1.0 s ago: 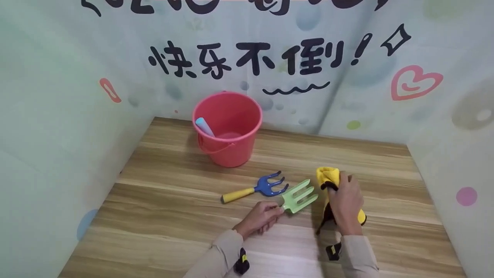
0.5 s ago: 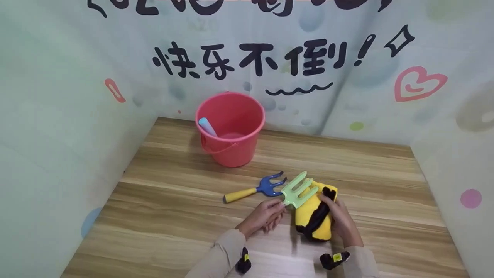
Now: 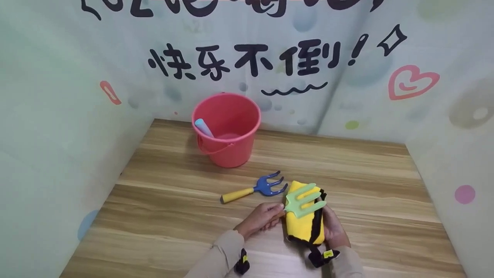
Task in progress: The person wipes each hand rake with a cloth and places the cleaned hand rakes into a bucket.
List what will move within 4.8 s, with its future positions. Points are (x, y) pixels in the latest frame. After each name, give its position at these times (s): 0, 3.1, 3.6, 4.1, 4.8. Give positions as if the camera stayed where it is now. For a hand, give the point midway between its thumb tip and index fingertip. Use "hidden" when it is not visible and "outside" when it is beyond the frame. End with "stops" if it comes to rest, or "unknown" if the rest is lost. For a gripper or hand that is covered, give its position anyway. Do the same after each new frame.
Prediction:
green hand rake with wooden handle: (293, 205) (247, 127) stops
blue hand rake with yellow handle: (256, 189) (256, 189) (257, 192) (263, 195) (279, 196)
yellow cloth with black trim: (305, 215) hidden hidden (325, 205) (301, 215)
left hand: (280, 206) (248, 172) (249, 192) (262, 198) (278, 200)

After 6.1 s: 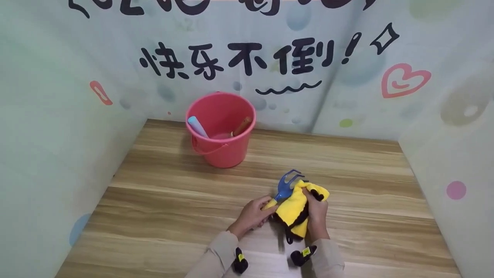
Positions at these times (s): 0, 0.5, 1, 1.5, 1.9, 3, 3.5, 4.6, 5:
right hand: (303, 183) (315, 181) (294, 187) (288, 188) (300, 185) (313, 181) (289, 189) (305, 180) (309, 181)

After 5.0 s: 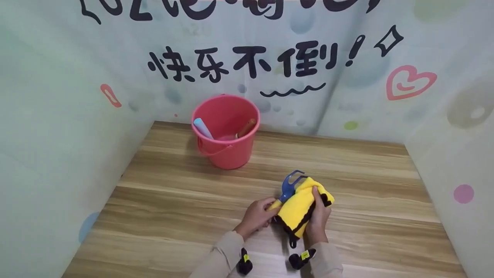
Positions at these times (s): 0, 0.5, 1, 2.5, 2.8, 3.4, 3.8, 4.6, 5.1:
yellow cloth with black trim: (302, 207) (298, 214) (297, 217) (303, 211) (297, 215) (299, 214) (302, 210) (304, 208) (299, 213)
right hand: (313, 183) (301, 186) (297, 189) (309, 185) (296, 189) (302, 186) (309, 184) (311, 186) (301, 187)

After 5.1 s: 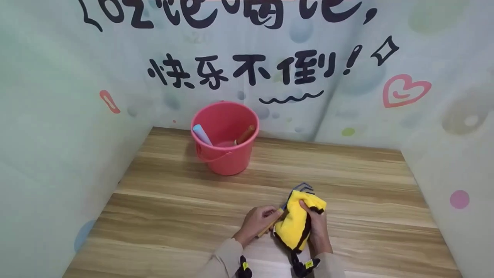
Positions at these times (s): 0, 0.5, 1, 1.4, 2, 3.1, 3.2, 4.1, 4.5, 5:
blue hand rake with yellow handle: (282, 210) (285, 211) (281, 204) (275, 198) (280, 202) (281, 208) (280, 207) (277, 202) (278, 204) (282, 209)
yellow cloth with black trim: (298, 220) (304, 217) (311, 216) (297, 221) (296, 225) (312, 219) (311, 220) (294, 228) (298, 222) (306, 219)
left hand: (281, 208) (282, 210) (279, 206) (274, 200) (279, 206) (278, 211) (277, 209) (275, 206) (275, 208) (278, 211)
right hand: (300, 193) (313, 192) (321, 195) (300, 198) (299, 203) (325, 199) unknown

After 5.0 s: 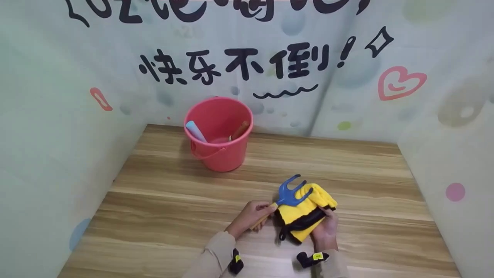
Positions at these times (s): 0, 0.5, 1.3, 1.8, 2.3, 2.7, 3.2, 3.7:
yellow cloth with black trim: (301, 214) (309, 210) (293, 219) (299, 216) (305, 213) (292, 219) (289, 222) (295, 214)

